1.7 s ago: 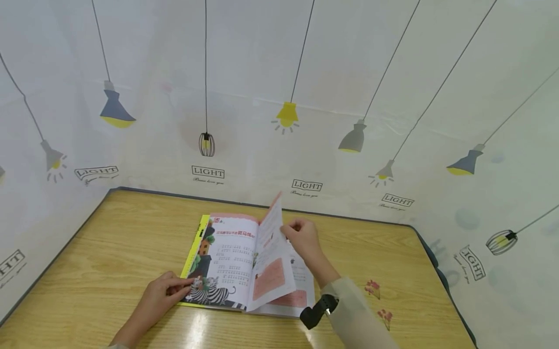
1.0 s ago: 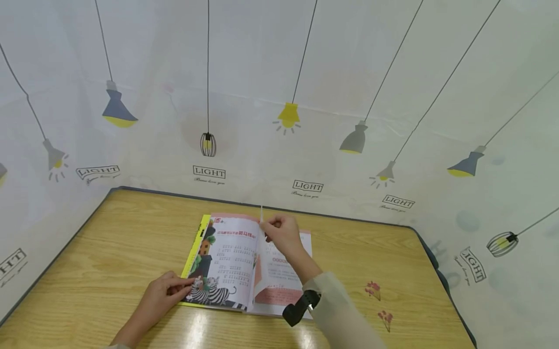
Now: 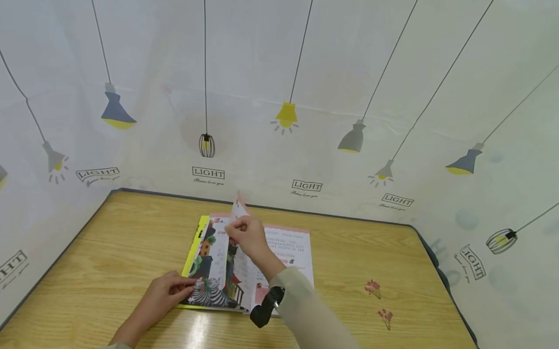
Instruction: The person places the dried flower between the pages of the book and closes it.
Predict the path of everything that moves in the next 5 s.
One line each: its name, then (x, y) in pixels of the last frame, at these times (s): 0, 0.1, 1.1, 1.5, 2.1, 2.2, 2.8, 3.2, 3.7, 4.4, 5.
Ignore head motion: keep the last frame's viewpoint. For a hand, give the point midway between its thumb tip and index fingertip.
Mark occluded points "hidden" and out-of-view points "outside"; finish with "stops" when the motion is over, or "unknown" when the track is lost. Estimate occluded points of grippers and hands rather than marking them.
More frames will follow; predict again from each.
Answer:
left hand: (200, 280) (201, 280) (217, 261) (208, 261) (198, 270) (197, 271) (199, 276) stops
right hand: (230, 226) (229, 226) (215, 231) (214, 232) (231, 229) (237, 229) (266, 234) (293, 236) (328, 246) (373, 275) (390, 302)

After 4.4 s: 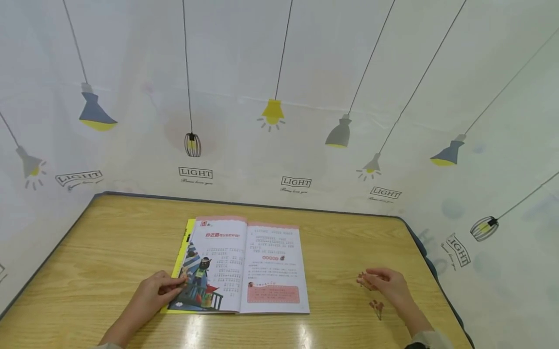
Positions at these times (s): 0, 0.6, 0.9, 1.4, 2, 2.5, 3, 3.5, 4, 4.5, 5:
pink dried flower sprig: (377, 308) (377, 308) (377, 308) (377, 307) (376, 306) (378, 306) (378, 306) (378, 307) (379, 307) (376, 306) (362, 291)
right hand: (363, 268) (381, 293) (379, 301) (377, 305) (374, 305) (375, 306) (377, 307) (377, 308) (378, 308) (377, 306) (363, 290)

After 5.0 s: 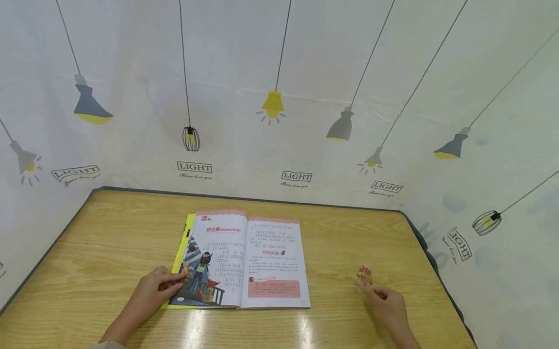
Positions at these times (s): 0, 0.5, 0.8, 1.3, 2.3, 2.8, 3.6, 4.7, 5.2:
pink dried flower sprig: (362, 286) (341, 274) (326, 269) (303, 262) (283, 255) stops
right hand: (364, 284) (342, 273) (327, 269) (306, 263) (285, 256) (284, 258) (299, 254) (301, 252) (301, 249)

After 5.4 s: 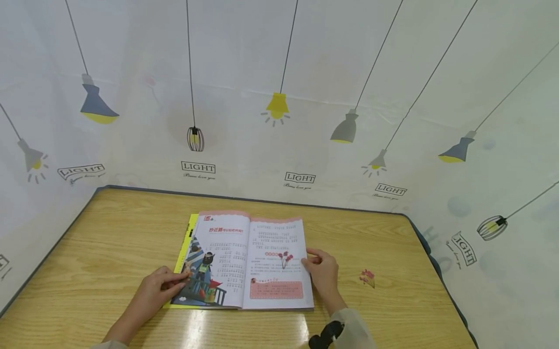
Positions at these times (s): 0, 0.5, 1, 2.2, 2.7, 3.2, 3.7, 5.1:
right hand: (304, 251) (305, 254) (304, 253) (302, 241) (296, 236) (287, 231) (270, 224) (223, 228)

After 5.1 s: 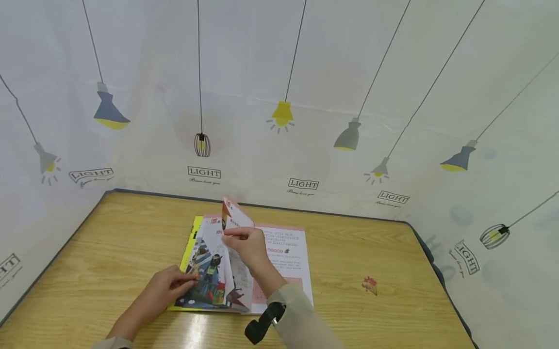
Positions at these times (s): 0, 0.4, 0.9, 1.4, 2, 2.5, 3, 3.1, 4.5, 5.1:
left hand: (203, 274) (203, 261) (215, 263) (219, 267) (207, 272) (200, 277) stops
right hand: (227, 232) (218, 235) (213, 237) (210, 239) (209, 241) (231, 242) (266, 245) (274, 247) (366, 271) (371, 281)

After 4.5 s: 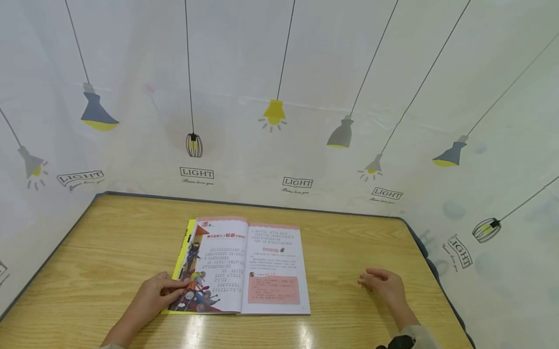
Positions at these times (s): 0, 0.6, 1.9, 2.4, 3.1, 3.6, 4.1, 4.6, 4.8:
pink dried flower sprig: (365, 281) (365, 281) (364, 280) (363, 279) (350, 269) (331, 263) (308, 257) (287, 248) (280, 247)
right hand: (361, 268) (366, 278) (368, 284) (368, 282) (356, 273) (337, 268) (314, 262) (292, 254) (285, 253)

